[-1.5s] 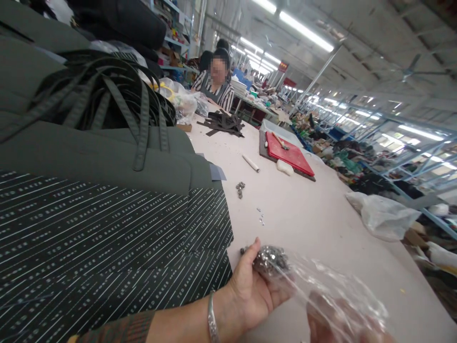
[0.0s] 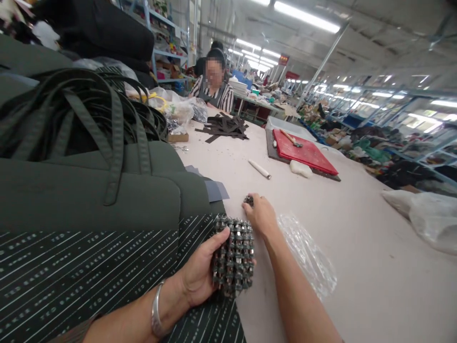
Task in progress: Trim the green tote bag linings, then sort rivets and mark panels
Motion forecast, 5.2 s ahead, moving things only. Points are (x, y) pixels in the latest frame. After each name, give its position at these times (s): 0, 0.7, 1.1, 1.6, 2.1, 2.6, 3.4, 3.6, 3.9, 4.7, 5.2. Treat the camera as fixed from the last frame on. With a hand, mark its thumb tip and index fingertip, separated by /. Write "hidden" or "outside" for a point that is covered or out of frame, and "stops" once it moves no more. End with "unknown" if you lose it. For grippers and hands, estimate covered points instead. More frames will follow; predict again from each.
large block of metal snap rivets: (233, 256) (236, 260) (237, 259) (240, 262) (239, 261) (238, 260) (241, 273) (242, 275) (245, 258) (254, 218) (255, 183)
small strip of metal snap rivets: (248, 200) (262, 263) (259, 258) (265, 262) hidden hidden (272, 275) (285, 275) (289, 274) (300, 271) (294, 262)
left hand: (228, 230)/(247, 246) (231, 233)/(249, 242) (229, 234)/(243, 243) (235, 237)/(244, 236) unknown
right hand: (245, 204)/(250, 196) (263, 256)/(255, 246) (263, 262)/(258, 245) (265, 268)/(262, 252) unknown

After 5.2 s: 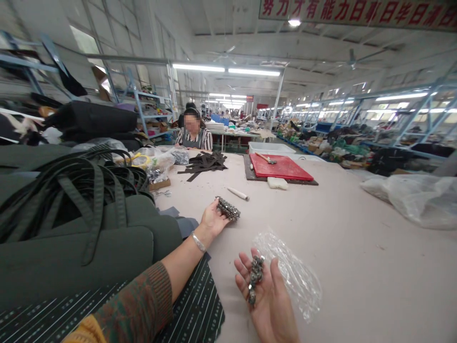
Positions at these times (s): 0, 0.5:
large block of metal snap rivets: (228, 209) (240, 203)
left hand: (218, 199)/(225, 200) (233, 217)/(235, 218)

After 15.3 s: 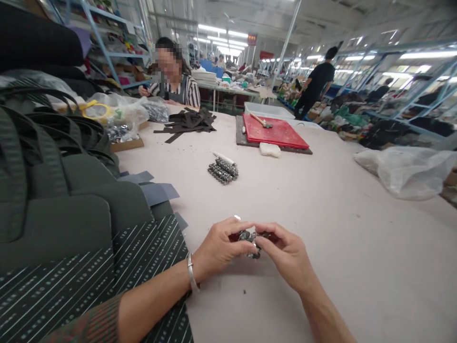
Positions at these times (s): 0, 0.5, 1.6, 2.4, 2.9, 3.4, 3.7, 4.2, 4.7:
small strip of metal snap rivets: (250, 242) (249, 243) (250, 239) (248, 238) (252, 235) (248, 234) (248, 233) stops
left hand: (258, 250)/(259, 228) (248, 243)/(254, 224) (240, 223)/(245, 221) (242, 225)/(246, 221) (239, 225)/(240, 228) (250, 238)/(245, 232) (246, 228)/(243, 230) (250, 240)/(245, 229) (246, 229)/(242, 232)
right hand: (257, 238)/(253, 230) (251, 233)/(249, 230) (255, 231)/(253, 228) (254, 230)/(252, 229) (254, 225)/(254, 225) stops

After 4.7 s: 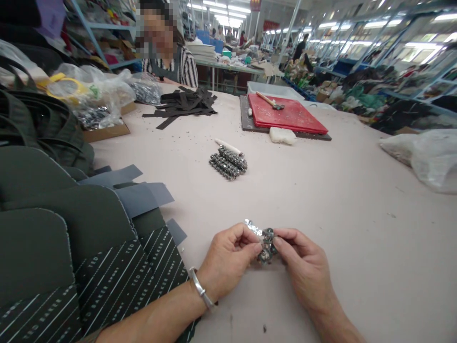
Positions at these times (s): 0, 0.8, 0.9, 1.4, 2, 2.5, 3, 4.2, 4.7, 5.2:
small strip of metal snap rivets: (267, 245) (266, 249) (266, 247) (273, 249) (283, 243) (270, 249) (275, 247) (269, 255) hidden hidden
left hand: (266, 245)/(259, 248) (262, 246)/(259, 253) (259, 243)/(256, 249) (266, 251)/(262, 236) (265, 255)/(268, 254) (272, 258)/(266, 261) (257, 239)/(264, 229) (269, 253)/(271, 245) (269, 261)/(272, 259) (255, 247)/(263, 253)
right hand: (274, 239)/(273, 236) (273, 239)/(272, 237) (276, 237)/(275, 235) (283, 236)/(282, 233) (292, 230)/(291, 226) (283, 241)/(282, 238) (285, 235)/(284, 231) (276, 246)/(273, 240) unknown

